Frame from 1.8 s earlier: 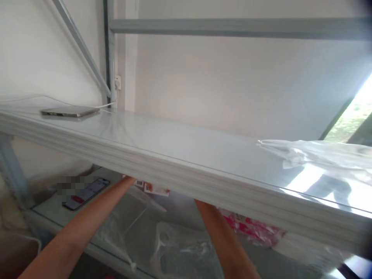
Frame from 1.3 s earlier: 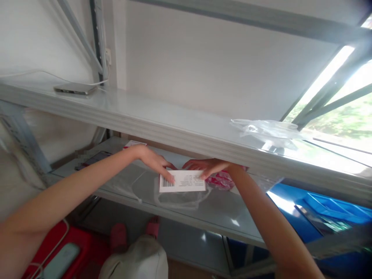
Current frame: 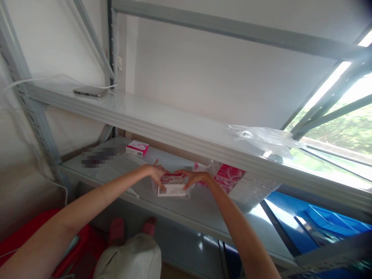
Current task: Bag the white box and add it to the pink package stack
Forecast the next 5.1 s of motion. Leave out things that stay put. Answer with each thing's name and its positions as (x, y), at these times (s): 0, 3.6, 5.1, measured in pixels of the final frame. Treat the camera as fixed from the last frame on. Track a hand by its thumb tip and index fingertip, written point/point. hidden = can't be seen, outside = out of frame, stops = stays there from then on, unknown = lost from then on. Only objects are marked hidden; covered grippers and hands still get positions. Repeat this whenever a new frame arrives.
white and pink box: (172, 184) (176, 196) (176, 196)
left hand: (164, 192)/(171, 176) (171, 164)/(172, 168) (183, 173)/(189, 171)
right hand: (186, 191)/(175, 174) (198, 169)/(195, 171) (183, 172)/(176, 173)

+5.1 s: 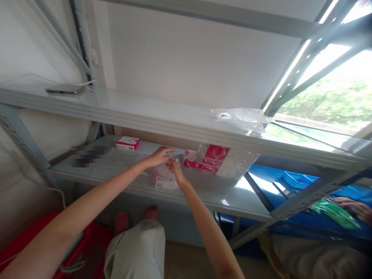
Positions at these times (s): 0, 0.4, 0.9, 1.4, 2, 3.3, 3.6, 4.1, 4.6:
white and pink box: (166, 178) (166, 178) (166, 178) (166, 178) (166, 178) (166, 176) (167, 175) (185, 157) (193, 156)
clear plastic bag: (165, 174) (165, 174) (165, 176) (166, 175) (165, 175) (165, 174) (166, 173) (184, 155) (193, 154)
left hand: (172, 158)/(178, 156) (169, 157)/(168, 160) (169, 168)/(172, 164) (168, 166)/(170, 168) (152, 166)/(155, 168) (159, 193)/(159, 178) (161, 192)/(162, 179) (176, 170)/(178, 158) (190, 161)/(186, 153)
right hand: (172, 158)/(166, 160) (172, 157)/(168, 163) (175, 161)/(173, 167) (173, 168)/(167, 167) (185, 180)/(185, 181) (177, 187)/(179, 175) (174, 186)/(176, 180) (190, 170)/(194, 168) (203, 163)/(208, 160)

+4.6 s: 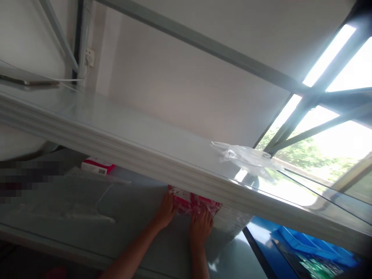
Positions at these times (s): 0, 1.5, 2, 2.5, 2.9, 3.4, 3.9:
clear plastic bag: (76, 200) (76, 200) (76, 200) (76, 200) (76, 200) (73, 200) (112, 231)
left hand: (178, 204)/(174, 190) (173, 199)/(172, 201) (171, 197)/(173, 201) (170, 195)/(172, 198) (162, 204)/(167, 202) (95, 206)/(90, 202) (106, 244)/(110, 253)
right hand: (196, 210)/(200, 205) (190, 208)/(188, 207) (189, 208)/(188, 207) (192, 208)/(192, 205) (196, 213)/(195, 211) (178, 226)/(177, 224) (129, 244)/(128, 228)

